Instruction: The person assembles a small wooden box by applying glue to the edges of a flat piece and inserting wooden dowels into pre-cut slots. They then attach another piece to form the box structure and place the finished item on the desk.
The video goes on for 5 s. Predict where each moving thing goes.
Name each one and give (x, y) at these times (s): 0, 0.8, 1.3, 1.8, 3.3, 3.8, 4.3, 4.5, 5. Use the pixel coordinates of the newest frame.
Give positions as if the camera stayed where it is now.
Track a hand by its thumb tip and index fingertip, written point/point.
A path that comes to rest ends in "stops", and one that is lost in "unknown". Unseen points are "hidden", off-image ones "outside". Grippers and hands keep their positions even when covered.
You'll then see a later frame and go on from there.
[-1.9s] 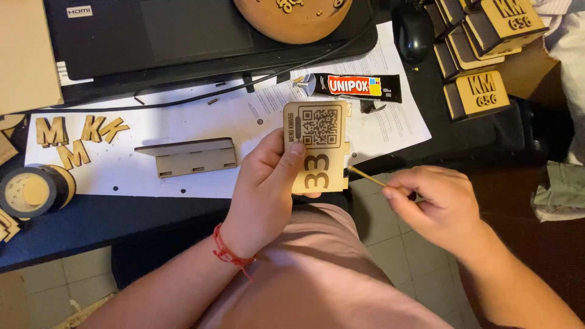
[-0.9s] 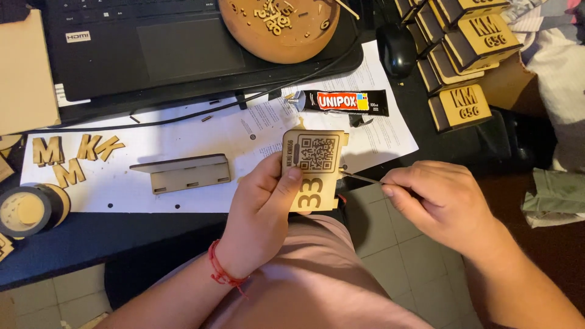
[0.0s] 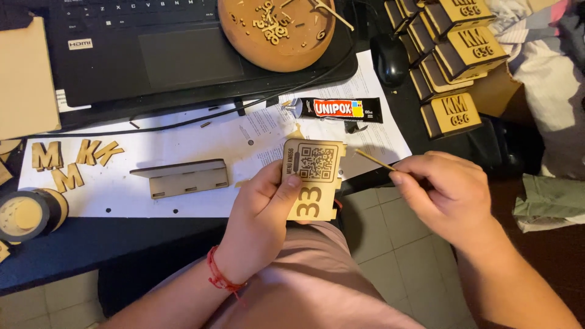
wooden panel engraved with QR code and 33: (312, 181) (313, 186) (317, 191) (327, 215) (327, 252) (335, 262) (336, 263) (339, 264) (340, 266)
thin wooden glue stick: (377, 161) (369, 162) (372, 172) (389, 186) (400, 236) (399, 226) (408, 226) stops
left hand: (298, 176)/(316, 177) (300, 180)/(317, 183) (305, 186)/(323, 181) (314, 214)/(334, 201) (316, 264)/(314, 254) (323, 273)/(324, 271) (324, 274)/(325, 272) (327, 276)/(329, 275) (327, 275)/(328, 270)
right hand: (395, 173)/(399, 174) (389, 170)/(392, 170) (391, 178)/(396, 175) (411, 194)/(413, 194) (432, 248)/(428, 247) (426, 238)/(425, 237) (440, 241)/(437, 236) stops

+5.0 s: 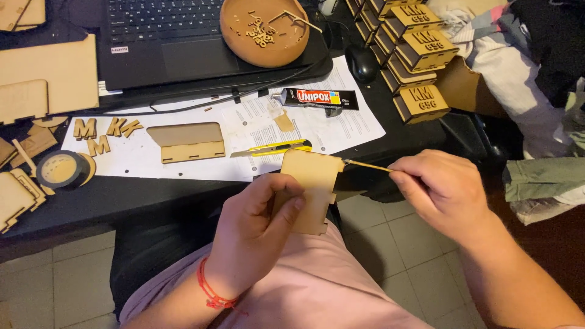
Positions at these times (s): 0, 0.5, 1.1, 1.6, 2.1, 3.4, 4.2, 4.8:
wooden panel engraved with QR code and 33: (308, 192) (306, 186) (314, 174) (316, 173) (315, 173) (246, 187) stops
thin wooden glue stick: (369, 165) (372, 182) (358, 189) (364, 184) (369, 178) (285, 106) (293, 102) (282, 110)
left hand: (297, 201)/(298, 195) (294, 195)/(296, 190) (302, 182)/(305, 176) (304, 181)/(307, 175) (303, 181)/(306, 176) (233, 193)/(236, 185) (231, 193)/(233, 184) (234, 192)/(237, 182)
right hand: (395, 173)/(394, 171) (396, 184)/(393, 186) (378, 193)/(379, 194) (384, 187)/(385, 184) (391, 182)/(392, 181) (297, 116)/(299, 114) (306, 99)/(306, 100) (296, 117)/(292, 114)

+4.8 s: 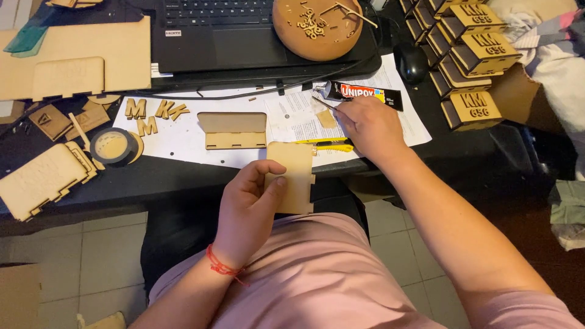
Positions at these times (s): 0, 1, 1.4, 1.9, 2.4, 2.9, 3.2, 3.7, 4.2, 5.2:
wooden panel engraved with QR code and 33: (290, 178) (288, 178) (289, 178) (294, 180) (292, 180) (292, 181) (290, 181) (290, 181) (288, 180) (307, 139)
thin wooden glue stick: (327, 105) (326, 108) (335, 102) (321, 77) (341, 99) (325, 109) (325, 107) (326, 106) (357, 98) (352, 179)
left hand: (277, 184)/(281, 174) (273, 184)/(278, 175) (274, 183)/(277, 175) (282, 182)/(285, 176) (278, 184)/(283, 177) (278, 185)/(282, 177) (274, 186)/(279, 178) (276, 187)/(279, 177) (276, 186)/(279, 177) (295, 147)/(298, 139)
right hand: (341, 113)/(337, 110) (345, 113)/(338, 113) (353, 101)/(348, 109) (340, 81)/(338, 90) (353, 106)/(353, 110) (338, 119)/(335, 122) (336, 118)/(336, 121) (339, 116)/(338, 117) (374, 113)/(375, 111) (373, 186)/(375, 181)

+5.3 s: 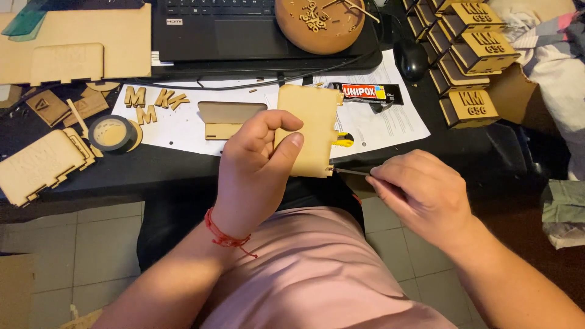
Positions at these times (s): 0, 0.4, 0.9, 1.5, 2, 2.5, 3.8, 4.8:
wooden panel engraved with QR code and 33: (305, 131) (310, 130) (315, 129) (315, 127) (314, 128) (317, 130) (319, 143) (263, 139)
thin wooden glue stick: (353, 172) (360, 167) (359, 169) (360, 164) (360, 170) (361, 172) (369, 148) (366, 75)
left hand: (294, 139)/(298, 132) (299, 138)/(302, 130) (303, 137)/(307, 130) (303, 135)/(306, 128) (303, 136)/(306, 129) (304, 139)/(309, 130) (306, 150)/(311, 145) (246, 146)/(249, 134)
right hand: (369, 178)/(375, 175) (379, 174)/(385, 174) (378, 172)/(383, 169) (388, 168)/(385, 161) (387, 173)/(385, 169) (389, 176)/(385, 168) (394, 147)/(397, 148) (384, 82)/(380, 87)

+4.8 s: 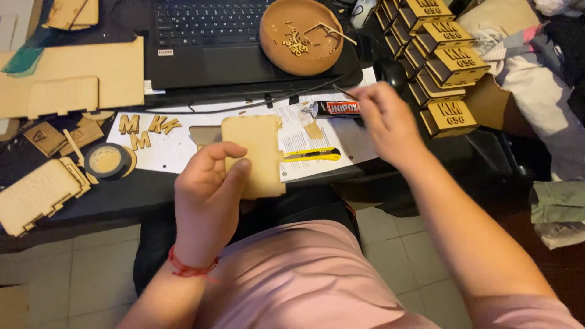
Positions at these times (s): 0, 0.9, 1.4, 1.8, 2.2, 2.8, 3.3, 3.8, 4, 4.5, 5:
wooden panel engraved with QR code and 33: (252, 157) (227, 169) (227, 168) (220, 169) (221, 170) (221, 171) (213, 173) (216, 173) (220, 174) (239, 174) (244, 175)
thin wooden glue stick: (346, 93) (338, 96) (340, 100) (324, 111) (316, 100) (320, 126) (316, 120) (323, 107) (341, 77) (350, 66) (326, 115)
left hand: (236, 165)/(238, 154) (213, 182)/(214, 175) (215, 184)/(216, 176) (209, 183)/(210, 177) (209, 186)/(211, 179) (211, 190)/(214, 184) (207, 189)/(209, 185) (207, 189)/(209, 186) (211, 182)/(214, 179) (230, 179)/(233, 178) (232, 185)/(234, 174)
right hand: (363, 99)/(361, 103) (351, 104)/(348, 113) (352, 108)/(346, 115) (339, 112)/(340, 116) (333, 104)/(330, 111) (333, 132)/(333, 133) (325, 128)/(328, 128) (337, 116)/(340, 115) (354, 90)/(359, 96) (371, 78)/(372, 86) (343, 121)/(341, 124)

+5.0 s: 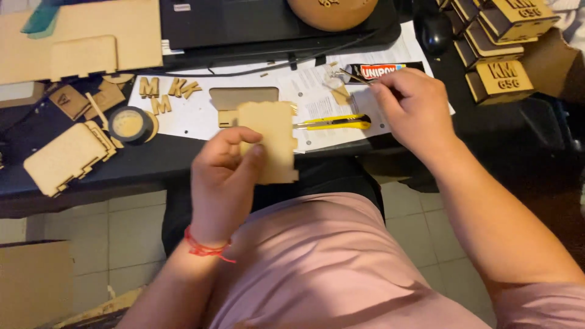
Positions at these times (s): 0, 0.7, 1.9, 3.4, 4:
wooden panel engraved with QR code and 33: (266, 143) (294, 125) (302, 129) (317, 150) (317, 154)
thin wooden glue stick: (356, 77) (356, 122) (360, 124) (351, 144) (361, 135)
left hand: (253, 153)/(256, 141) (274, 134)/(279, 123) (282, 136)/(285, 126) (300, 144)/(302, 136) (300, 146)/(302, 139)
right hand: (376, 84)/(373, 88) (386, 124)/(387, 133) (394, 118)/(384, 136) (377, 137)/(366, 158) (381, 133)/(366, 156)

